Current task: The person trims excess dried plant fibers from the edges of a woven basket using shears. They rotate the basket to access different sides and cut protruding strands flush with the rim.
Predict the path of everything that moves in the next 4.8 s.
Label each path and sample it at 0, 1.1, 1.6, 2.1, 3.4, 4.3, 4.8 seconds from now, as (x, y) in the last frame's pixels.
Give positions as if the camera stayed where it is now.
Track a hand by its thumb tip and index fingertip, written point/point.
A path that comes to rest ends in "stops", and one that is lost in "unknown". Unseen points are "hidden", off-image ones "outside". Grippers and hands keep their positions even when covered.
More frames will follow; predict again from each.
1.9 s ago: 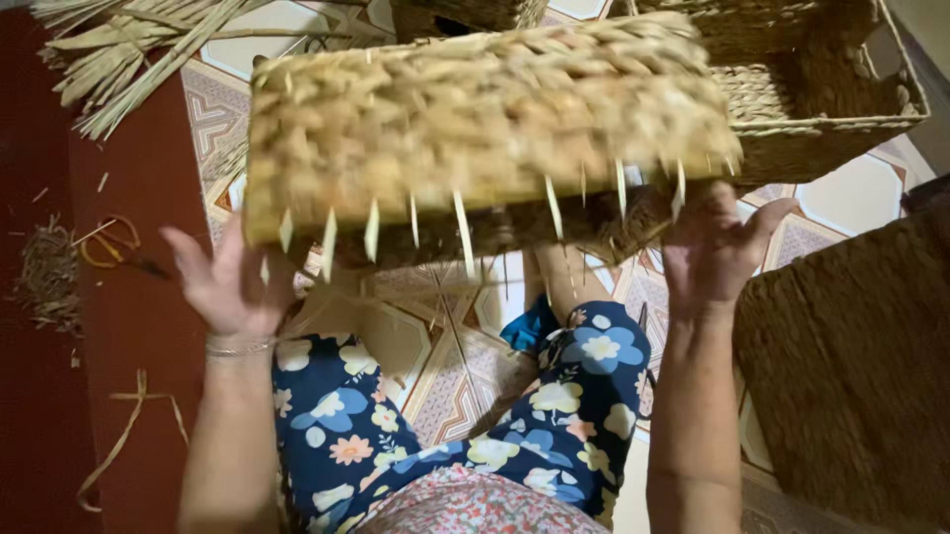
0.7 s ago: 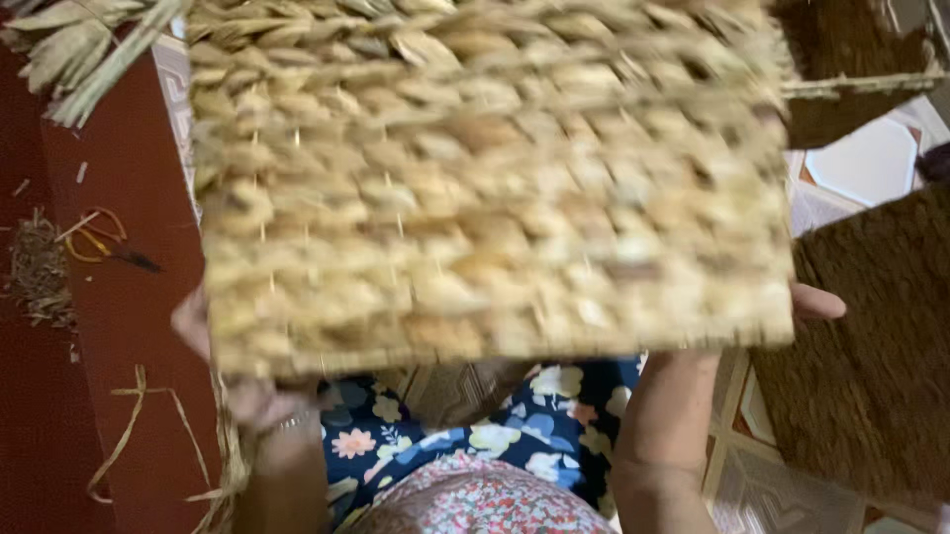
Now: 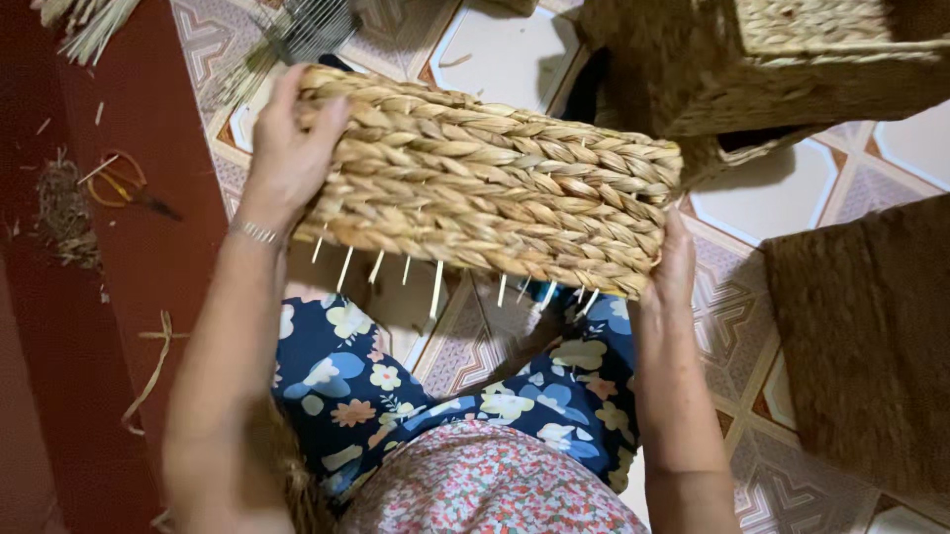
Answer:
rectangular woven basket with protruding strands: (484, 181) (446, 179) (440, 180) (438, 188) (432, 194) (429, 203) (427, 202)
large black-handled shears: hidden (684, 303) (690, 310) (563, 317) (582, 329) (568, 317) (565, 316)
left hand: (347, 98)/(307, 53) (470, 246)/(475, 236) (476, 245)/(474, 240) (465, 249)/(459, 243) (435, 331)/(433, 323) (456, 277)/(467, 268) (458, 278)/(469, 267)
right hand: (666, 192)/(643, 178) (661, 342)/(677, 334) (675, 321)/(696, 316) (577, 357)/(584, 300) (593, 364)/(588, 307) (599, 361)/(581, 304) (598, 365)/(578, 303)

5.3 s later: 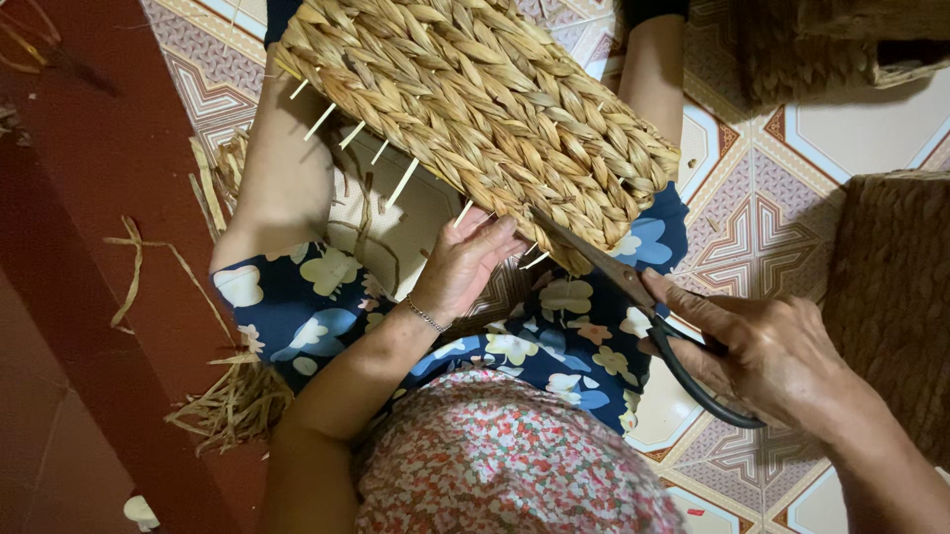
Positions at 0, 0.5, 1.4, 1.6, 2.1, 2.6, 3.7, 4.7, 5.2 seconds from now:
large black-handled shears: (635, 289) (660, 271) (634, 290) (624, 280) (658, 307) (681, 315) (649, 339) (601, 307) (607, 329)
left hand: (502, 223)/(514, 207) (505, 226)/(515, 211) (502, 207)/(500, 209) (504, 211)/(502, 210) (508, 209)/(504, 206) (525, 225)/(532, 212) (448, 215)/(469, 205) (477, 290)/(478, 291) (448, 281)/(451, 281)
right hand: (669, 347)/(658, 279) (681, 309)/(677, 275) (649, 342)/(659, 283) (637, 331)/(645, 273) (639, 324)/(667, 271) (666, 357)/(701, 309) (665, 375)/(643, 324) (613, 338)/(591, 300) (621, 370)/(600, 310)

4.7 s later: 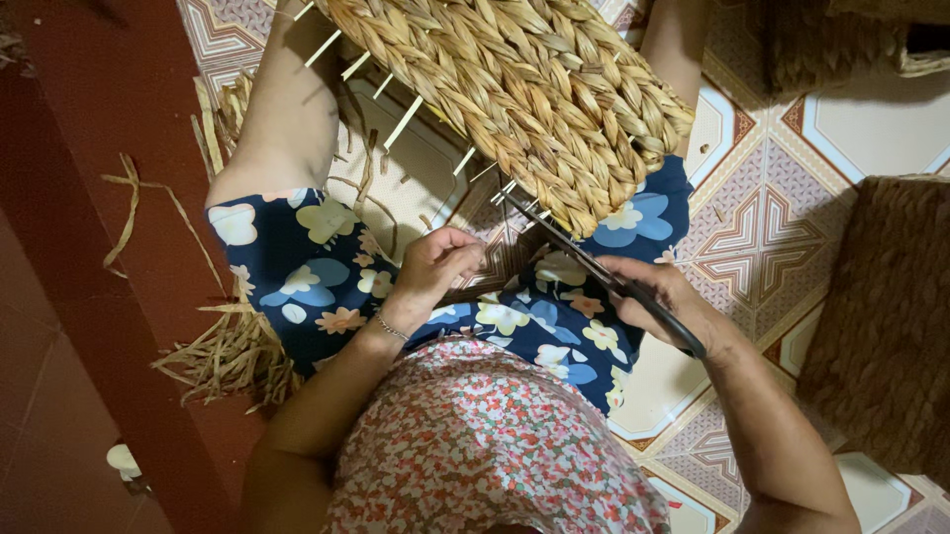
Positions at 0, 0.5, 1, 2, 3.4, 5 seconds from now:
rectangular woven basket with protruding strands: (508, 77) (508, 77) (508, 77) (508, 77) (508, 77) (506, 45)
large black-handled shears: (603, 276) (609, 296) (588, 260) (599, 273) (558, 238) (687, 176)
left hand: (478, 251)/(479, 252) (450, 240)/(452, 242) (448, 238)/(451, 238) (447, 210)/(456, 202) (385, 198)/(392, 199) outside
right hand: (613, 308)/(593, 269) (619, 337)/(603, 276) (599, 289)/(580, 247) (616, 311)/(599, 269) (577, 258)/(573, 253) (671, 191)/(670, 168)

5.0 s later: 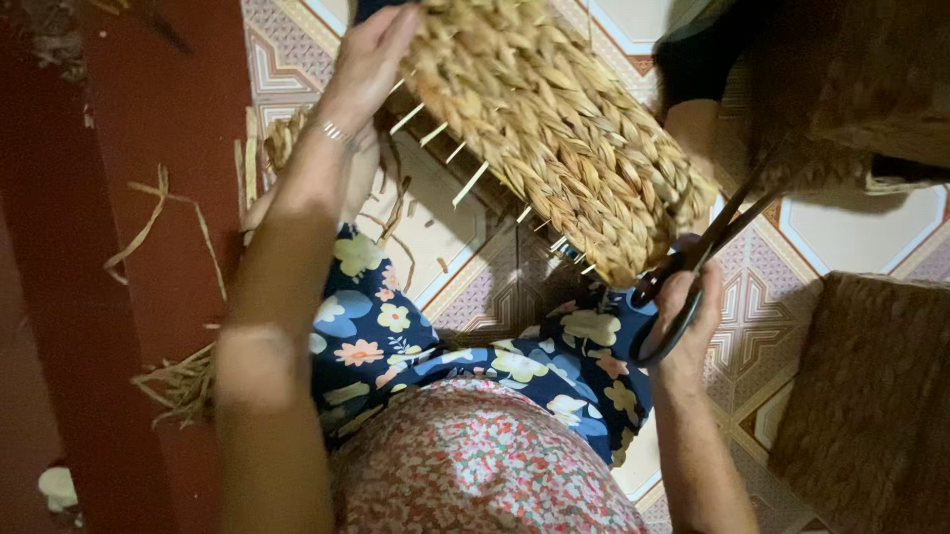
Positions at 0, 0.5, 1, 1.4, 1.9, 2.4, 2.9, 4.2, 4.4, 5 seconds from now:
rectangular woven basket with protruding strands: (546, 131) (526, 142) (589, 121) (595, 118) (595, 118) (589, 107) (584, 99) (568, 62) (556, 72) (563, 86)
large black-handled shears: (695, 258) (746, 84) (767, 79) (700, 317) (637, 317) (635, 286) (641, 279) (667, 304) (634, 303) (630, 316)
left hand: (412, 18)/(422, 22) (403, 300)/(384, 257) (514, 312)/(497, 239) (542, 277)/(553, 206) (552, 264)/(552, 203) (543, 265)/(549, 206) (545, 265)/(548, 204) (535, 196)/(532, 123) (528, 168)/(526, 85) (529, 230)/(497, 146)
right hand: (680, 270)/(680, 249) (712, 85)/(755, 3) outside (743, 342)/(668, 291) (651, 334)/(613, 302) (643, 298)/(625, 273) (643, 292)/(621, 276) (684, 326)/(645, 286) (648, 325)/(626, 283) (648, 340)/(605, 300)

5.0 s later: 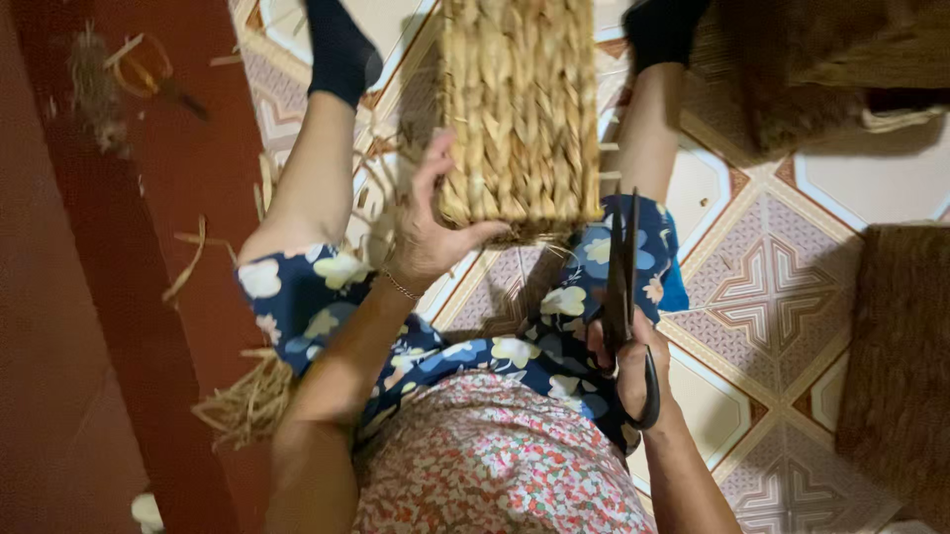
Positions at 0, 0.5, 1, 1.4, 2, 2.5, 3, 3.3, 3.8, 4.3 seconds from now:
rectangular woven basket with protruding strands: (520, 86) (532, 116) (537, 127) stops
large black-handled shears: (622, 304) (586, 310) (549, 334) (523, 339) (518, 337) (508, 319) (505, 309) (534, 334) (543, 323) (538, 322)
left hand: (507, 230)/(453, 156) (457, 250)/(454, 219) (444, 247)/(440, 246) (447, 251)/(444, 247) (442, 253)/(442, 246) (459, 256)/(453, 240) (457, 258)/(453, 244) (450, 251)/(447, 241) (460, 247)/(449, 232) (488, 235)/(485, 224)
right hand: (636, 327)/(601, 290) (600, 339)/(570, 309) (571, 368)/(535, 334) (540, 362)/(512, 339) (532, 360)/(511, 343) (550, 319)/(494, 335) (530, 308)/(500, 327) (544, 337)/(513, 331) (592, 337)/(525, 337) (561, 342)/(518, 330)

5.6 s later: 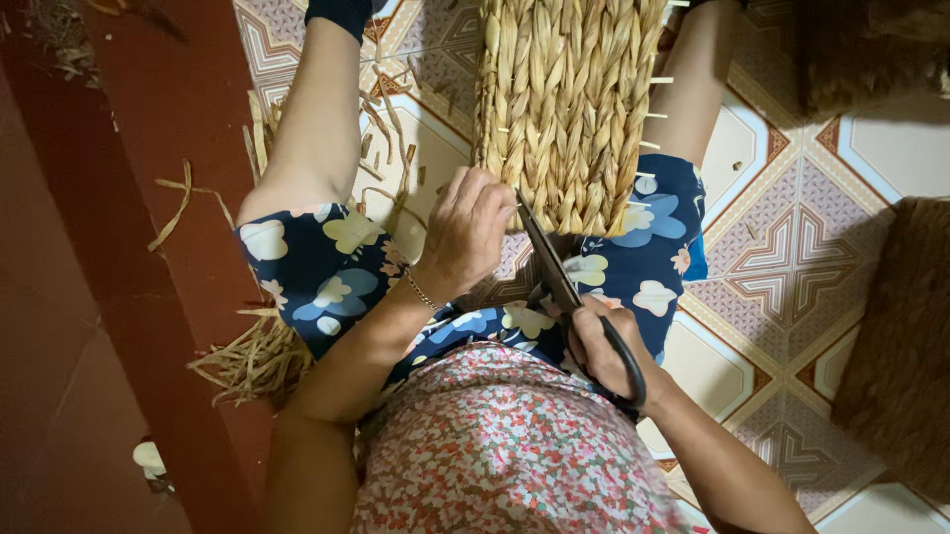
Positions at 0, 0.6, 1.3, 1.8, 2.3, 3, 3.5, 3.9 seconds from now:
large black-handled shears: (566, 294) (571, 307) (565, 297) (550, 290) (550, 290) (556, 281) (542, 288) (538, 275)
right hand: (576, 309)/(570, 324) (605, 332)/(555, 319) (611, 319)/(543, 311) (570, 306)/(538, 316) (584, 299)/(524, 300) (581, 294)/(539, 299) (585, 307)/(517, 291) (570, 287)/(513, 281)

